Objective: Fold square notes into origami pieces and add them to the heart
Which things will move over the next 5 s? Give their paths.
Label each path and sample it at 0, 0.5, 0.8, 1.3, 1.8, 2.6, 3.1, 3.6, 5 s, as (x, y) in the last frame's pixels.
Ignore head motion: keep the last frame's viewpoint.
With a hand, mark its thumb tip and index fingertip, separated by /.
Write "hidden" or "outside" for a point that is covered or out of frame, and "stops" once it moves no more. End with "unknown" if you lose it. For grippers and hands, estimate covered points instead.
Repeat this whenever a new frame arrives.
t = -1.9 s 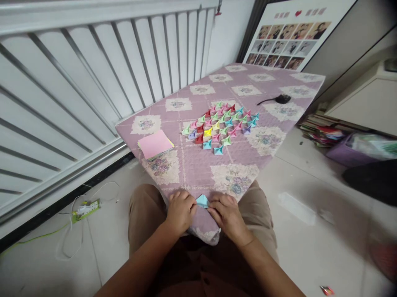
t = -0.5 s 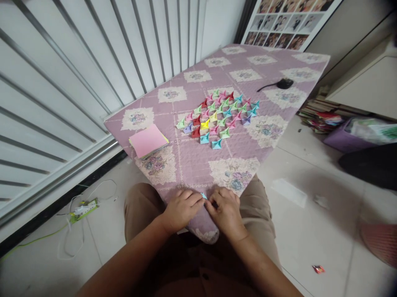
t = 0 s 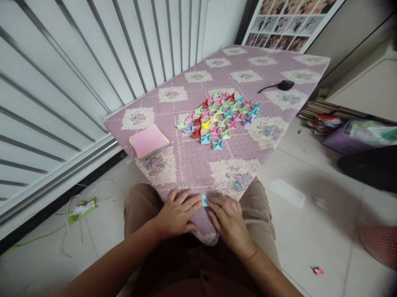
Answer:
light blue origami piece: (204, 200) (204, 198) (203, 200) (202, 201) (202, 201) (200, 198) (200, 198) (201, 192) (211, 199)
left hand: (199, 229)/(202, 203) (198, 226)/(203, 203) (199, 228)/(201, 203) (195, 223)/(197, 203) (193, 209)/(196, 202) (195, 201)/(197, 199) (195, 200)/(200, 198) (199, 196)/(202, 189) (207, 201)/(211, 197)
right hand: (210, 209)/(206, 202) (207, 219)/(203, 206) (209, 220)/(204, 208) (212, 221)/(205, 209) (209, 208)/(205, 197) (205, 203)/(203, 199) (206, 202)/(202, 198) (207, 192)/(204, 194) (213, 205)/(210, 209)

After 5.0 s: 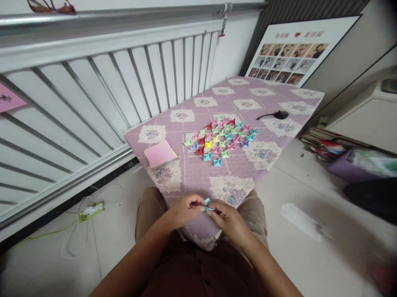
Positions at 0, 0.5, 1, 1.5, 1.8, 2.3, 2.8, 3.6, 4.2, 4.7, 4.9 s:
light blue origami piece: (207, 205) (205, 206) (205, 205) (202, 208) (203, 211) (200, 211) stops
left hand: (203, 207)/(207, 205) (201, 206)/(202, 200) (205, 209)/(206, 211) (200, 211)/(202, 216) (199, 210)/(200, 209) (197, 209)/(198, 209) (195, 209)/(198, 210) (194, 215)/(195, 214) (194, 222)/(200, 213) (194, 221)/(200, 213) (195, 218)/(199, 213)
right hand: (208, 210)/(205, 213) (209, 204)/(211, 208) (210, 198)/(211, 205) (205, 202)/(205, 206) (206, 206)/(206, 208) (206, 211)/(203, 211) (206, 210)/(204, 214) (207, 219)/(200, 214) (210, 223)/(201, 212) (208, 221)/(202, 212) (204, 218)/(204, 216)

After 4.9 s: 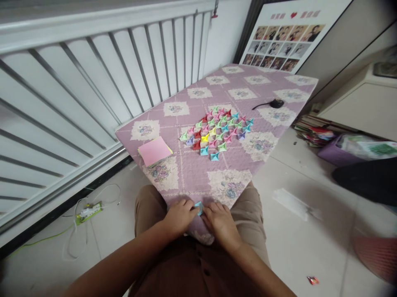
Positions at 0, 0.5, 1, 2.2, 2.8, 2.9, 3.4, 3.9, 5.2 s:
left hand: (195, 215)/(198, 210) (198, 213)/(196, 211) (198, 218)/(197, 211) (198, 201)/(198, 201) (195, 209)/(196, 209) (196, 207)/(196, 209) (196, 204)/(193, 206) (195, 202)/(192, 203) (196, 205)/(196, 205)
right hand: (203, 214)/(204, 212) (202, 213)/(205, 213) (202, 212)/(205, 212) (204, 206)/(203, 209) (203, 210)/(201, 209) (203, 209)/(202, 209) (202, 204)/(207, 210) (203, 203)/(207, 209) (205, 210)/(206, 209)

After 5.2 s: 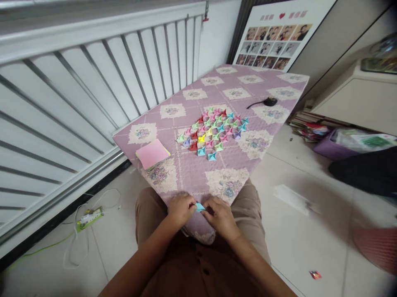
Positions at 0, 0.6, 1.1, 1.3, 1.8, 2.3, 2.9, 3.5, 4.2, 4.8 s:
light blue origami piece: (200, 208) (198, 207) (199, 200) (200, 202) (200, 205) (197, 206) (200, 204) (203, 202) (204, 202) (220, 189)
left hand: (195, 205)/(195, 205) (194, 207)/(195, 209) (190, 202)/(192, 202) (190, 203)/(192, 204) (192, 207)/(196, 208) (193, 207)/(195, 207) (194, 207)/(195, 207) (198, 209)/(196, 210) (196, 211)/(201, 212) (184, 174)/(186, 169)
right hand: (203, 210)/(205, 208) (202, 207)/(203, 213) (208, 201)/(208, 204) (208, 203)/(207, 206) (206, 207)/(204, 205) (202, 203)/(197, 203) (217, 208)/(213, 206) (214, 209)/(212, 211) (206, 212)/(203, 210) (221, 195)/(218, 197)

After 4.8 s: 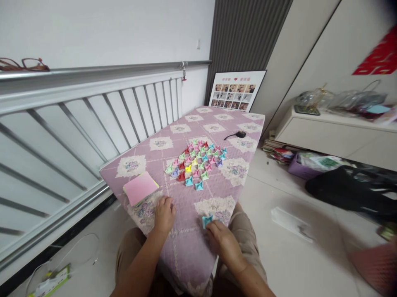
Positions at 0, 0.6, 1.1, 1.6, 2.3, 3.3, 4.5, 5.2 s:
light blue origami piece: (207, 221) (220, 178) (217, 171) stops
left hand: (172, 207)/(174, 201) (174, 205)/(175, 199) (174, 205)/(174, 199) (174, 205)/(174, 199) (174, 205)/(174, 199) (174, 206)/(174, 199) (176, 210)/(178, 203) (148, 193)/(148, 185)
right hand: (209, 229)/(206, 231) (223, 181)/(221, 183) (219, 174)/(218, 177) (218, 174)/(217, 175) (217, 176)/(225, 167) (222, 182)/(229, 171) (212, 208)/(214, 199) (205, 211)/(207, 201)

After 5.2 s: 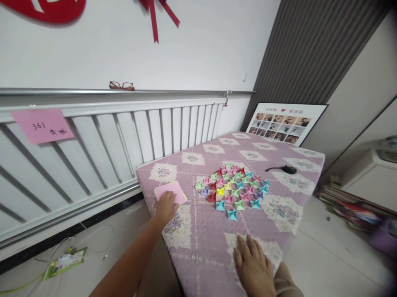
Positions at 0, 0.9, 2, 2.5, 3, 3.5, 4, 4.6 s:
pink square note sheet: (171, 193) (168, 189) (218, 268) (215, 261) (213, 259) (215, 258) (213, 257) (211, 256)
left hand: (176, 203)/(177, 196) (172, 196)/(174, 196) outside/(218, 273) (195, 274)/(201, 272) (197, 259)/(194, 267) (215, 277)/(219, 262) outside/(222, 264) outside/(224, 267)
right hand: (237, 250)/(240, 238) (238, 250)/(239, 238) (235, 281)/(229, 274) (234, 278)/(231, 272) (230, 262)/(234, 270) (229, 262)/(234, 272) (230, 262)/(236, 271) (228, 261)/(224, 244)

